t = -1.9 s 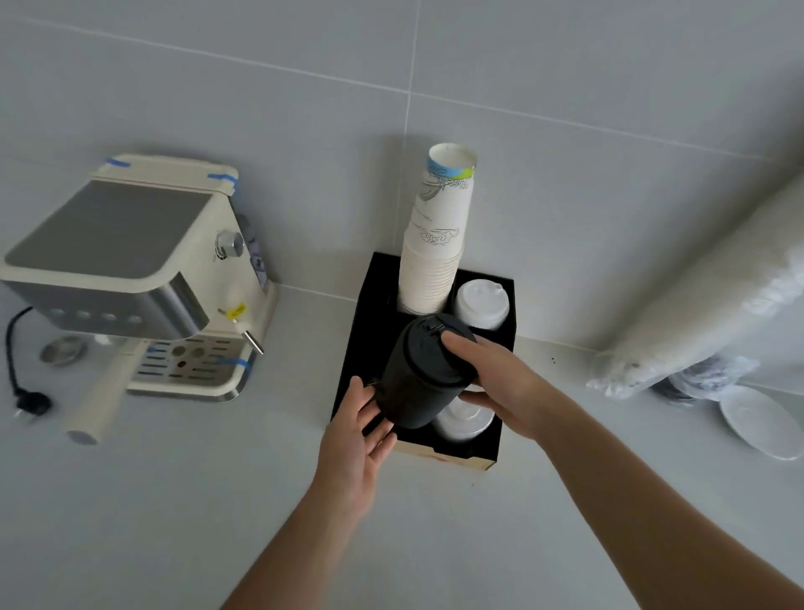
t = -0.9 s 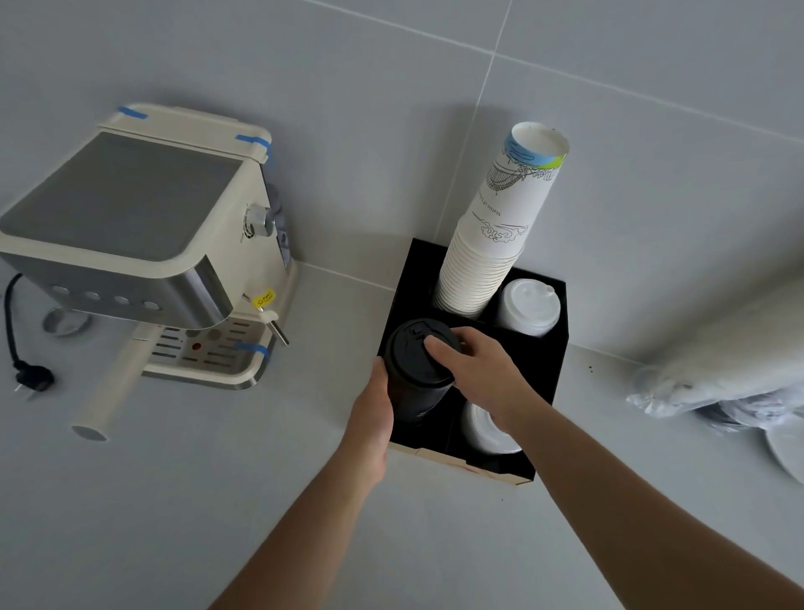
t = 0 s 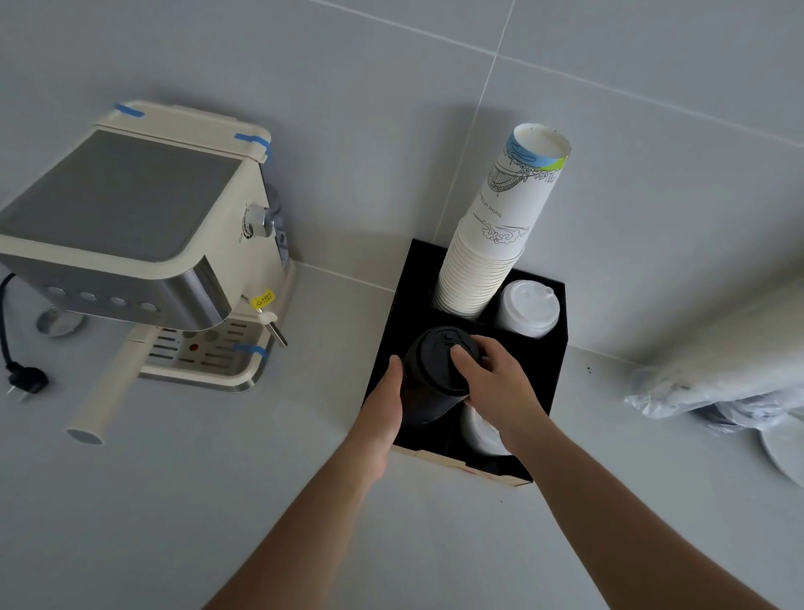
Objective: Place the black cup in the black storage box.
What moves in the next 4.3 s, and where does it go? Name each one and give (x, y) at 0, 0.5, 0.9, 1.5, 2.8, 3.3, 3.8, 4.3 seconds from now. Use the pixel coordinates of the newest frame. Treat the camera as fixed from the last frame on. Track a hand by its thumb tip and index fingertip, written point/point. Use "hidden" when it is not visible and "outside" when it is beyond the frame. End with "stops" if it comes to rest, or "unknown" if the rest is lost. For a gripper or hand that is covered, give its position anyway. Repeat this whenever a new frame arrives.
black cup-shaped stack of lids: (437, 374) (435, 375) (436, 375) (419, 379) (434, 377) (429, 364) (433, 375) (430, 382)
left hand: (399, 355)/(406, 367) (398, 357)/(407, 371) (389, 384)/(405, 392) (384, 377)/(390, 386) (404, 368)/(414, 361) (443, 376)/(430, 349) (442, 387)/(433, 358) (444, 408)/(430, 368)
right hand: (454, 346)/(456, 340) (454, 346)/(452, 336) (454, 347)/(456, 339) (432, 351)/(442, 343) (458, 329)/(446, 340) (447, 317)/(439, 323) (448, 342)/(442, 335) (448, 359)/(448, 344)

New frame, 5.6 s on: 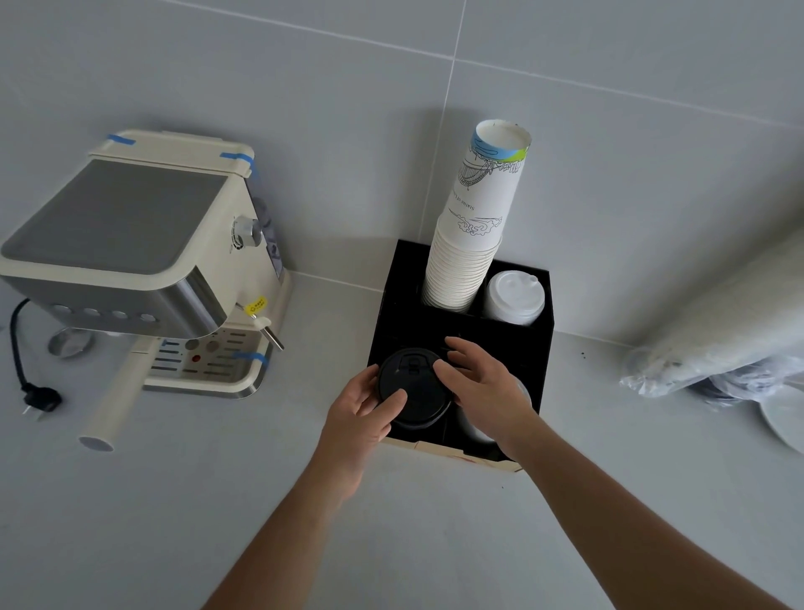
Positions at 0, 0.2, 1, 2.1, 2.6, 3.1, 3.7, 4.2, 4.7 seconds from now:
black cup-shaped stack of lids: (413, 387) (415, 388) (413, 390) (426, 366) (424, 366) (425, 362) (426, 364) (416, 365) (418, 365)
left hand: (402, 394)/(384, 366) (405, 394)/(387, 365) (372, 413)/(367, 388) (423, 348)/(421, 337) (416, 353)/(403, 353) (412, 347)/(413, 346) (415, 347)/(416, 340) (405, 346)/(407, 336) (387, 353)/(395, 345)
right hand: (437, 361)/(445, 334) (444, 364)/(450, 337) (461, 425)/(463, 397) (459, 345)/(459, 326) (445, 351)/(442, 322) (448, 351)/(439, 334) (443, 352)/(438, 333) (438, 348)/(441, 323) (452, 346)/(452, 324)

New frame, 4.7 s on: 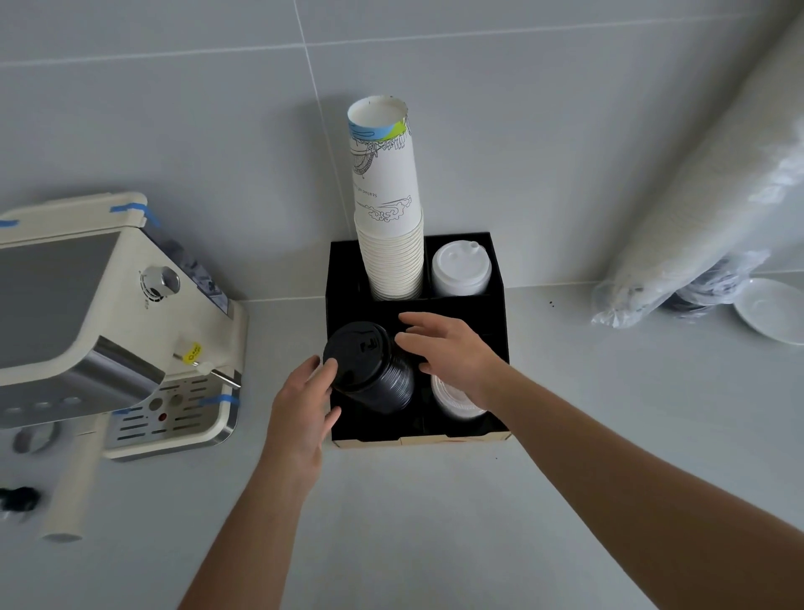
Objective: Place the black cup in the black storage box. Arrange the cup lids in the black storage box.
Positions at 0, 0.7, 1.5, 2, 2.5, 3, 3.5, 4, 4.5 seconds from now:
stack of translucent cup lids: (457, 397) (457, 397) (472, 375) (467, 371) (465, 375) (462, 377) (470, 381) stops
left hand: (333, 363)/(340, 353) (443, 428)/(435, 406) (478, 401)/(465, 372) (463, 399)/(463, 377) (448, 401)/(453, 369) (445, 396)/(455, 365) (465, 383)/(456, 351) (471, 287)/(448, 293) (460, 283)/(455, 285)
right hand: (396, 338)/(397, 314) (489, 380)/(483, 351) (469, 403)/(484, 374) (469, 399)/(473, 360) (459, 401)/(467, 365) (462, 399)/(466, 359) (492, 342)/(489, 308) (482, 277)/(477, 242) (466, 277)/(466, 238)

